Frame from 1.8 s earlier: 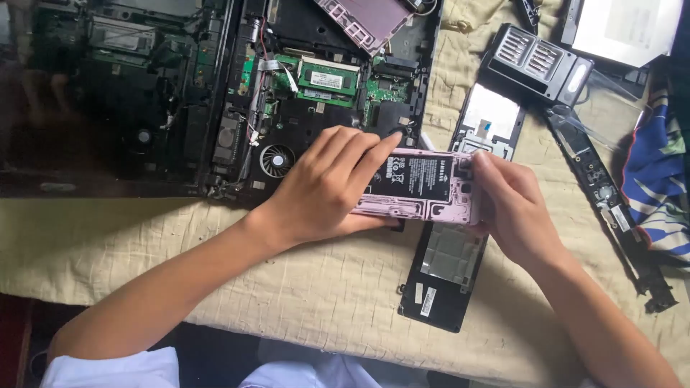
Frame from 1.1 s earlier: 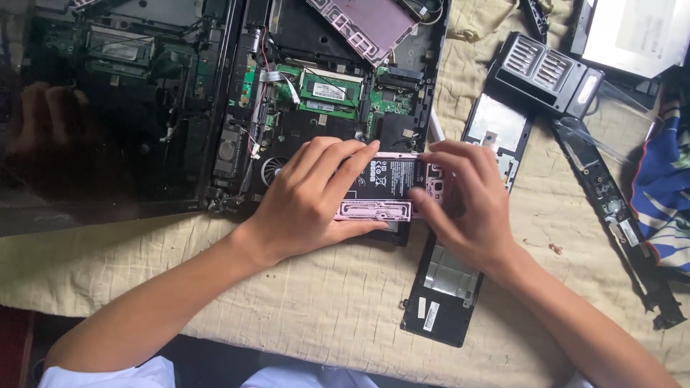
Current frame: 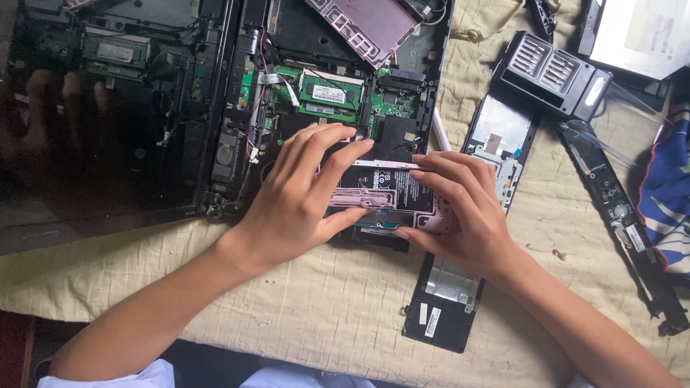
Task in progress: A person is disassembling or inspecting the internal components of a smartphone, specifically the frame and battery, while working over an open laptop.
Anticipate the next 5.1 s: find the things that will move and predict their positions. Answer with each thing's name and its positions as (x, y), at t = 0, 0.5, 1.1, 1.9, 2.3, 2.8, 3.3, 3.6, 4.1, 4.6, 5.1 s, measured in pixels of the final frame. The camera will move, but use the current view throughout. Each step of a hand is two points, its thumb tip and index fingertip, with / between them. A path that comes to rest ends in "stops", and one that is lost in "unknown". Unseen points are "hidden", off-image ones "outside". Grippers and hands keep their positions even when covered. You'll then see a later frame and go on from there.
opened smartphone body with black battery: (377, 196) (390, 191) (388, 200) stops
pink phone frame piece with camera lens: (436, 207) (463, 191) (464, 191) (448, 235) (480, 203) (463, 183) (405, 122) (429, 108) (426, 132) (411, 149) (412, 153)
pink L-shaped phone frame piece: (339, 197) (336, 190) (328, 184) (316, 182) (307, 179) (309, 166) (322, 170) (352, 212) (344, 212) (337, 221) (337, 225)
left hand: (367, 209)/(365, 143) (369, 207)/(360, 132) (308, 165)/(359, 120) (320, 149)/(360, 151) (296, 147)/(331, 155) (346, 200)/(338, 128) (357, 198)/(374, 161) (368, 241)/(396, 200) (370, 243)/(394, 205) (363, 228)/(392, 200) (356, 209)/(379, 152)
right hand: (395, 231)/(418, 174) (439, 223)/(472, 161) (545, 180)/(479, 107) (434, 264)/(438, 138) (457, 209)/(495, 155) (445, 204)/(483, 168) (430, 109)/(423, 77) (452, 119)/(460, 65) (447, 135)/(447, 103) (432, 159)/(430, 124) (429, 180)/(421, 122)

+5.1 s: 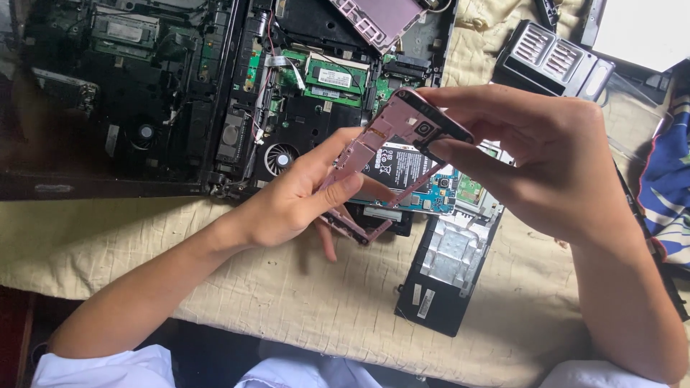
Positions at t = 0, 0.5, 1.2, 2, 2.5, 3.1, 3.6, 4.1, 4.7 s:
pink phone frame piece with camera lens: (416, 127) (400, 142) (391, 140) (365, 106) (352, 99) (350, 101) (346, 92) (342, 88) (337, 89)
pink L-shaped phone frame piece: (341, 202) (331, 213) (325, 211) (314, 197) (313, 185) (313, 186) (311, 188) (307, 186) (305, 184)
left hand: (360, 183)/(383, 131) (354, 167)/(368, 180) (347, 160)/(348, 187) (320, 137)/(333, 169) (305, 128)/(321, 151) (307, 129)/(323, 154) (307, 125)/(324, 148) (304, 124)/(322, 150) (296, 122)/(316, 152)
right hand: (433, 155)/(426, 96) (416, 166)/(396, 118) (407, 165)/(388, 118) (390, 163)/(399, 82) (356, 193)/(357, 187) (356, 188)/(359, 182) (360, 186)/(354, 164) (361, 182)/(355, 160) (351, 200)/(349, 182)

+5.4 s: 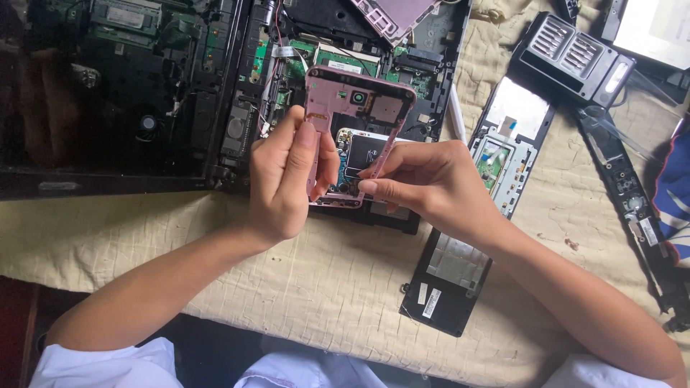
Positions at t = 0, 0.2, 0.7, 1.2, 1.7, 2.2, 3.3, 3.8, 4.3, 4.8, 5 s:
pink phone frame piece with camera lens: (357, 100) (361, 107) (366, 117) (366, 123) (357, 107) (364, 117) (369, 111) (397, 135) (402, 135) (404, 124) (410, 131)
pink L-shaped phone frame piece: (319, 183) (322, 186) (327, 192) (324, 194) (320, 185) (324, 190) (340, 163) (363, 144) (368, 145) (369, 138) (374, 144)
left hand: (309, 129)/(333, 157) (313, 135)/(338, 158) (314, 148)/(339, 167) (311, 145)/(336, 159) (305, 135)/(328, 153) (306, 144)/(332, 159) (319, 136)/(348, 141) (339, 148)/(354, 129) (340, 156)/(362, 134) (339, 148)/(341, 155) (346, 159)/(365, 136)
right hand: (363, 193)/(368, 189) (363, 192)/(367, 192) (363, 194)/(366, 196) (363, 197)/(369, 200) (358, 188)/(360, 195) (359, 200)/(356, 197) (397, 165)/(394, 156) (401, 149)/(406, 137) (406, 143)/(415, 132) (402, 138)/(422, 151) (402, 140)/(405, 131)

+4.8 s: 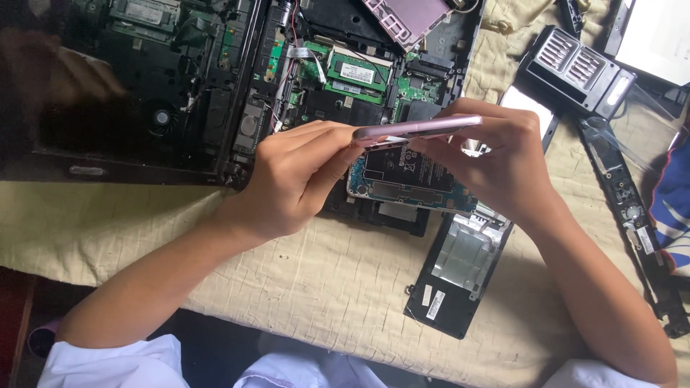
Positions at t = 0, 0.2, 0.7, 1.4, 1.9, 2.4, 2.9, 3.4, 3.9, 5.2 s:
pink phone frame piece with camera lens: (417, 128) (424, 135) (420, 128) (353, 104) (336, 135) (350, 149) (358, 161) (364, 194) (368, 195) (375, 163)
pink L-shaped phone frame piece: (383, 140) (387, 146) (392, 146) (517, 132) (483, 150) (478, 148) (459, 147) (439, 157) (412, 176) (404, 166)
left hand: (357, 149)/(356, 155) (363, 160)/(381, 138) (365, 166)/(384, 144) (305, 102)/(331, 136) (299, 85)/(299, 145) (321, 102)/(367, 117) (377, 154)/(395, 122) (386, 190)/(415, 172) (384, 184)/(405, 192) (377, 195)/(406, 112)
right hand: (413, 142)/(432, 155) (413, 144)/(416, 135) (411, 150)/(416, 147) (573, 74)/(549, 80) (474, 178)/(489, 150) (478, 170)/(492, 130) (467, 161)/(478, 132) (447, 165)/(457, 144) (424, 182)/(424, 153) (411, 174)/(406, 163)

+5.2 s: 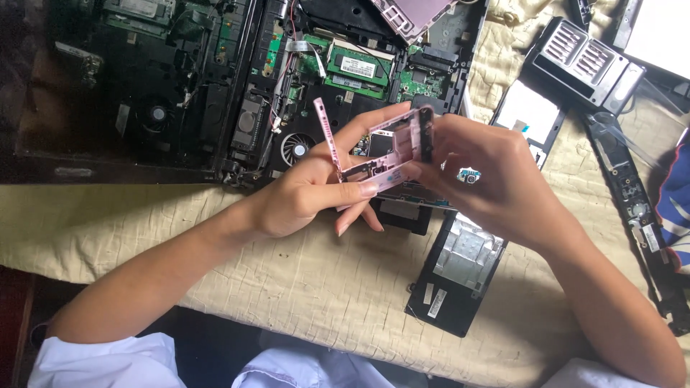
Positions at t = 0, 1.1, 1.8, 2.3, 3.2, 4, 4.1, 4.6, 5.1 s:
pink phone frame piece with camera lens: (375, 162) (402, 148) (376, 174) (370, 179) stops
pink L-shaped phone frame piece: (404, 164) (458, 138) (542, 110) (494, 131) (486, 135) stops
left hand: (376, 195)/(407, 108) (378, 168)/(397, 163) (363, 161)/(349, 187) (360, 163)/(340, 187) stops
right hand: (412, 173)/(407, 161) (465, 148)/(475, 130) (571, 96)/(558, 60) (520, 98)/(509, 86) (510, 106)/(510, 92) (507, 108)/(506, 101) (506, 109)/(503, 102) (505, 108)/(499, 96) (509, 109)/(508, 101)

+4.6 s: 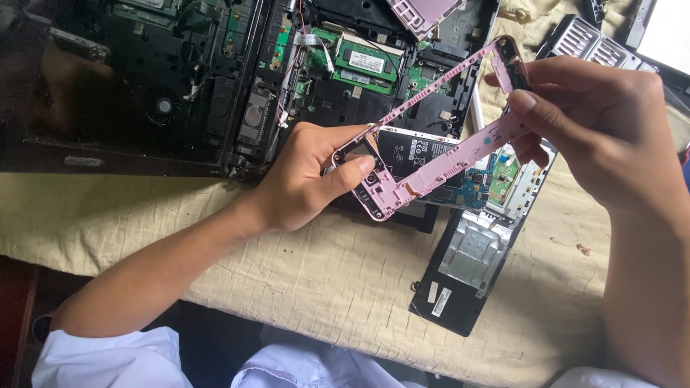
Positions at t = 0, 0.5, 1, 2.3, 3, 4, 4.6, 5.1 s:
left hand: (370, 160)/(355, 184) (370, 159)/(350, 184) (370, 159)/(348, 183) (370, 157)/(351, 182) (369, 158)/(340, 180) stops
right hand: (515, 103)/(509, 91) (520, 104)/(519, 96) (526, 103)/(525, 78) (516, 103)/(514, 92) (513, 103)/(512, 97) (513, 105)/(514, 90) (516, 104)/(516, 87) (514, 104)/(516, 84)

